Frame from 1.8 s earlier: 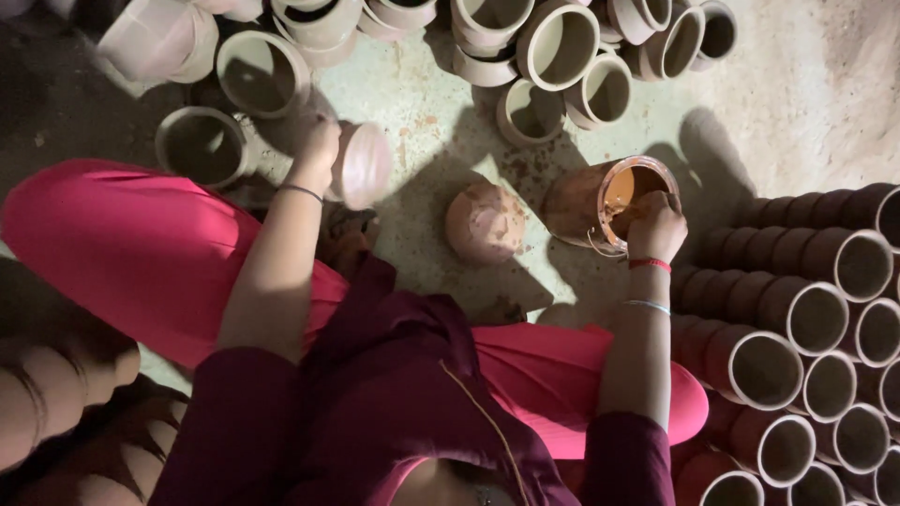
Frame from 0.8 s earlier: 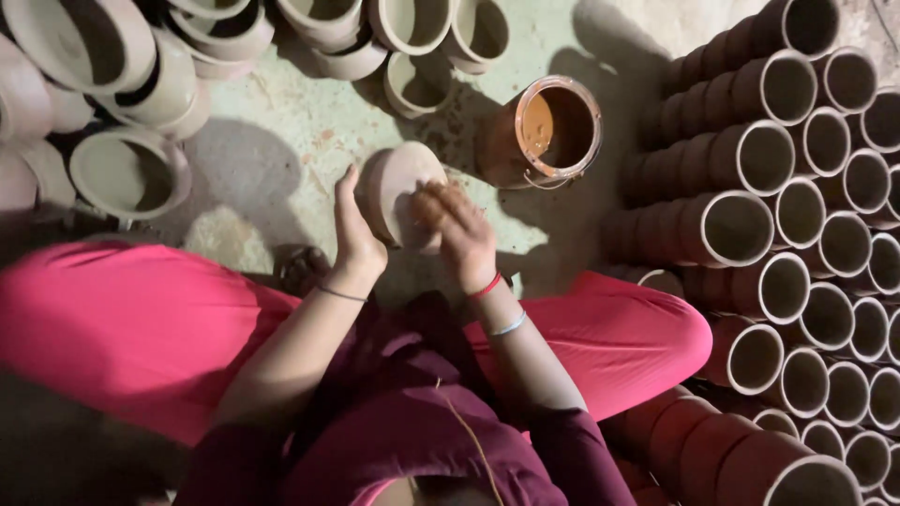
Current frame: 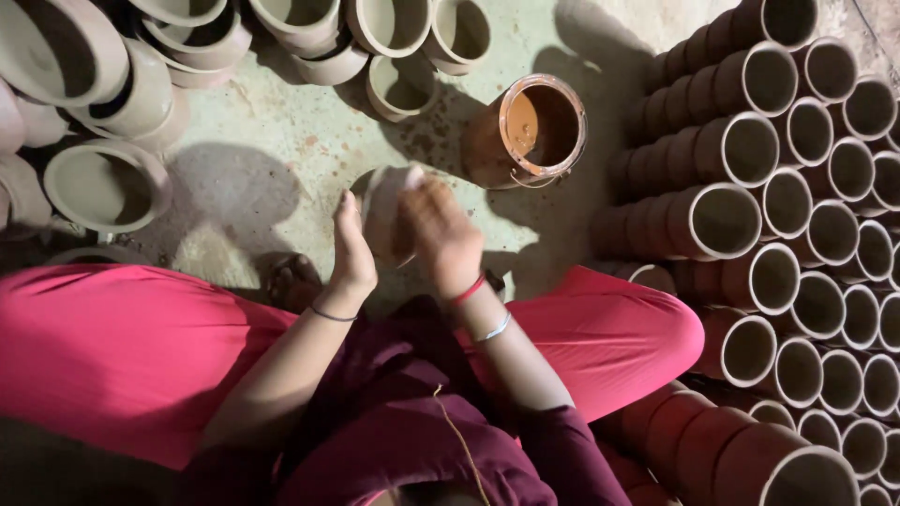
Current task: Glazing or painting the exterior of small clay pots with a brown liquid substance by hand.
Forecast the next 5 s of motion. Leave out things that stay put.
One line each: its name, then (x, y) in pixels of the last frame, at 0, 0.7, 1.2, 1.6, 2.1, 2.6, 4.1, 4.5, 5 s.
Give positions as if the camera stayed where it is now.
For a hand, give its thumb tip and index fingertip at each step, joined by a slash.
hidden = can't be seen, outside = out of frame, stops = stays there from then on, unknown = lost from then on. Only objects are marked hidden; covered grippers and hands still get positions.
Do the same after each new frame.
small clay pot: (391, 214) (419, 206) (390, 213) (381, 203) (393, 205) (384, 213) (428, 199) (426, 203) (432, 195)
brown-stained sponge: (413, 208) (460, 216) (428, 188) (387, 216) (441, 196) (454, 186) (465, 167) (454, 190) (451, 209)
left hand: (335, 191)/(379, 178) (374, 182)/(398, 201) (363, 174)/(386, 181) (360, 170)/(380, 166) (382, 189)/(395, 187) (353, 172)/(384, 176) (406, 177)/(414, 185) (402, 176)/(425, 186) (379, 185)/(438, 181)
right hand: (426, 214)/(406, 193) (455, 212)/(444, 184) (414, 221)/(404, 196) (399, 234)/(383, 205) (440, 212)/(430, 195) (457, 178)/(462, 147) (462, 181)/(451, 158) (463, 213)/(439, 189) (459, 226)/(446, 201)

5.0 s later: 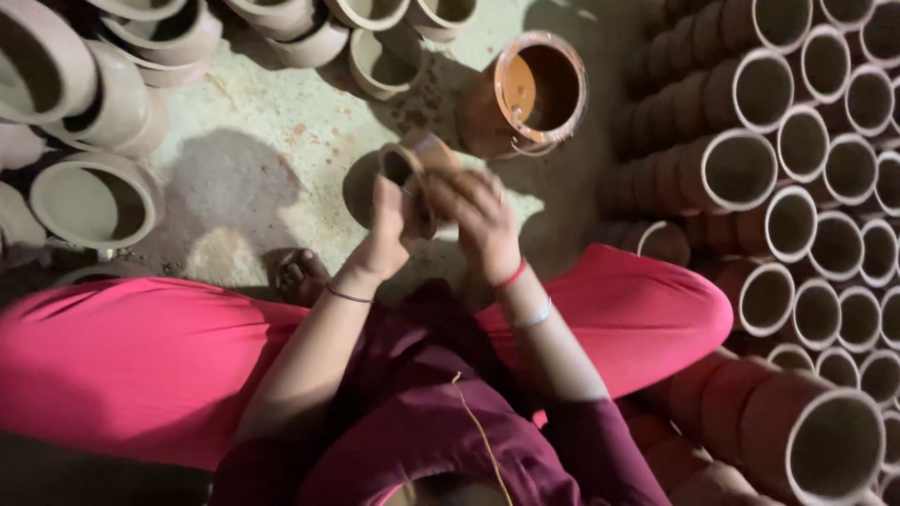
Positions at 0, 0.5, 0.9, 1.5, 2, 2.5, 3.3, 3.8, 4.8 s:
small clay pot: (418, 180) (402, 173) (402, 170) (388, 169) (347, 160) (366, 184) (387, 184) (391, 182) (386, 195)
brown-stained sponge: (437, 195) (436, 176) (436, 172) (433, 212) (456, 176) (423, 206) (372, 145) (391, 201) (717, 145)
left hand: (360, 178)/(423, 163) (427, 222)/(430, 189) (432, 228)/(420, 167) (321, 182)/(380, 144) (264, 158)/(317, 130) (313, 148)/(342, 153) (359, 184)/(344, 178) (350, 175)/(356, 177) (405, 238)/(403, 209)
right hand: (449, 212)/(431, 188) (437, 188)/(426, 161) (436, 184)/(427, 154) (430, 221)/(416, 200) (454, 190)/(453, 181) (422, 200)/(421, 190) (382, 160)/(356, 154) (399, 206)/(394, 186) (706, 146)/(708, 124)

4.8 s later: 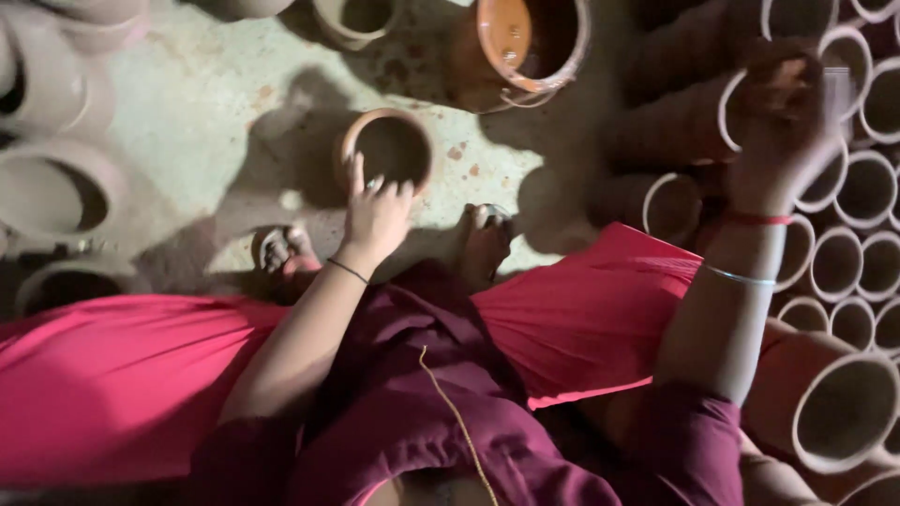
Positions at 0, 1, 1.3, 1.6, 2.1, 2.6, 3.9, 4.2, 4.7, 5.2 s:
small clay pot: (387, 155) (715, 221) (752, 192) stops
small clay pot: (77, 288) (77, 288) (77, 288) (77, 288) (74, 254) (125, 209) (386, 49) (373, 45) (382, 43) (377, 78)
brown-stained sponge: (775, 84) hidden hidden hidden (564, 23) outside (402, 86) (391, 104) (392, 99) (371, 118)
left hand: (410, 201)/(407, 169) (661, 237)/(654, 237) (681, 228)/(710, 221) (336, 140)/(321, 124) (133, 221)/(111, 217) (72, 200)/(80, 207) (270, 53)/(344, 31) (262, 65)/(336, 33) (274, 70)/(337, 31) (295, 50)/(341, 44)
right hand: (760, 86)/(766, 58) outside outside outside (572, 24)/(582, 12) outside (422, 120)/(401, 83) (398, 134)/(386, 84) (405, 118)/(379, 84) (395, 136)/(373, 91)

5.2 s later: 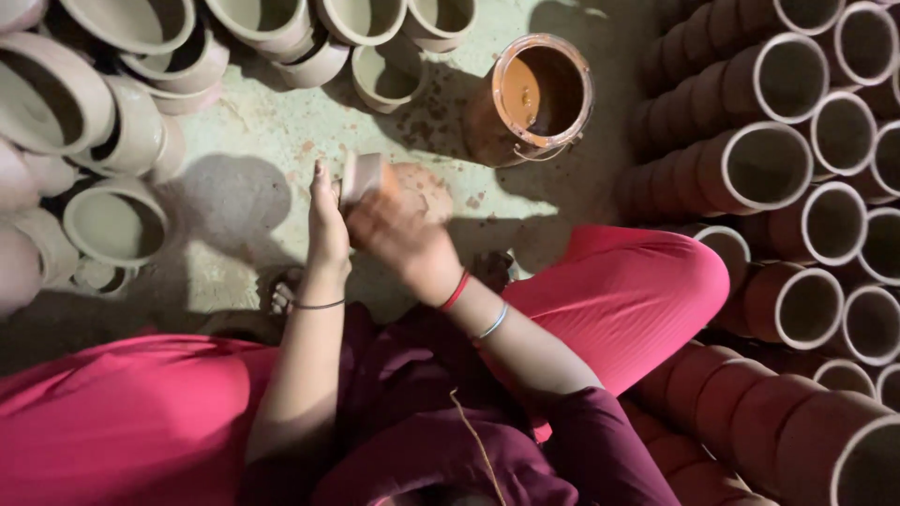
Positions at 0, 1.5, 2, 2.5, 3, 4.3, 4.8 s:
small clay pot: (371, 197) (333, 213) (334, 209) (367, 216) (356, 210) (338, 196) (328, 193)
brown-stained sponge: (370, 219) (430, 198) (449, 177) (441, 182) (386, 256) (396, 175) (407, 198)
left hand: (312, 169)/(350, 160) (388, 210)/(379, 179) (297, 180)/(322, 167) (326, 188)/(361, 183) (294, 196)/(369, 176) (387, 218)/(418, 230) (332, 196)/(382, 187)
right hand: (390, 232)/(372, 200) (436, 204)/(428, 155) (450, 197)/(461, 131) (442, 188)/(438, 164) (399, 274)/(380, 250) (398, 204)/(382, 172) (410, 213)/(396, 196)

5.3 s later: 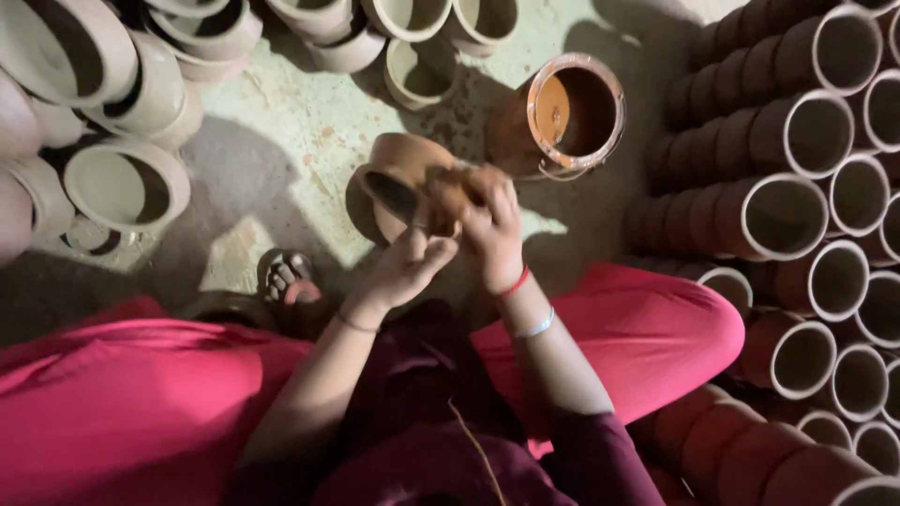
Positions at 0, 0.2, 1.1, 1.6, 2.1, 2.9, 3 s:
small clay pot: (408, 180) (409, 173) (426, 204) (428, 196) (420, 204) (400, 199) (403, 197)
brown-stained sponge: (447, 200) (444, 204) (484, 206) (446, 158) (430, 162) (625, 125) (623, 123)
left hand: (391, 213)/(421, 167) (329, 183)/(403, 162) (411, 187)/(403, 165) (393, 208)/(369, 186) (369, 185)/(384, 189) (419, 233)/(413, 231) (408, 231)/(410, 229)
right hand: (438, 216)/(437, 188) (443, 219)/(430, 196) (479, 214)/(484, 193) (451, 180)/(434, 170) (425, 175)/(426, 152) (618, 144)/(643, 120) (615, 144)/(639, 120)

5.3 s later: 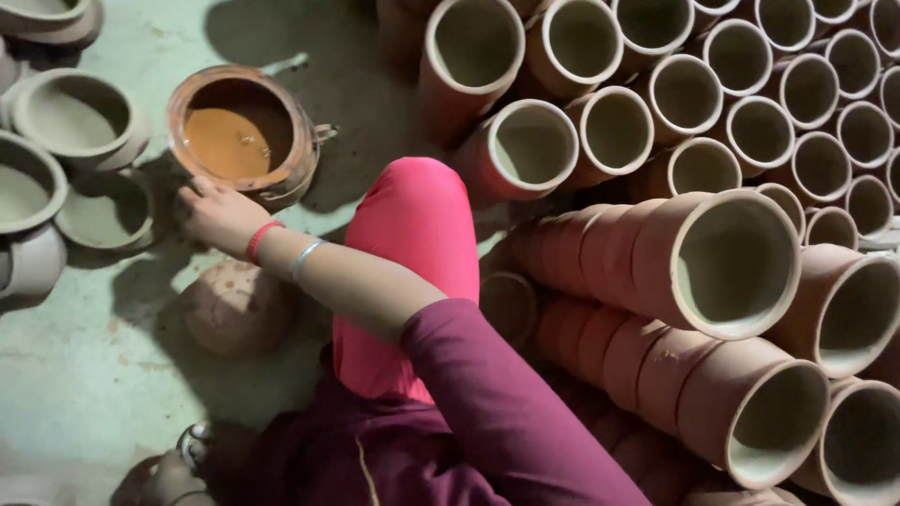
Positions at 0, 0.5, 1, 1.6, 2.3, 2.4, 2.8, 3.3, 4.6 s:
small clay pot: hidden hidden (147, 479) (143, 363) (175, 338) (175, 326) (175, 344) (178, 341) (187, 294)
brown-stained sponge: hidden hidden hidden (177, 180) (91, 366) (164, 293) (244, 214) (238, 224) (143, 285)
right hand: (200, 232)/(206, 231) (212, 233)/(173, 218) (213, 236)/(213, 237) (175, 206)/(163, 197) (125, 377)/(59, 372) (177, 312)/(140, 284) (235, 205)/(220, 207) (250, 223)/(236, 229) (168, 287)/(108, 273)

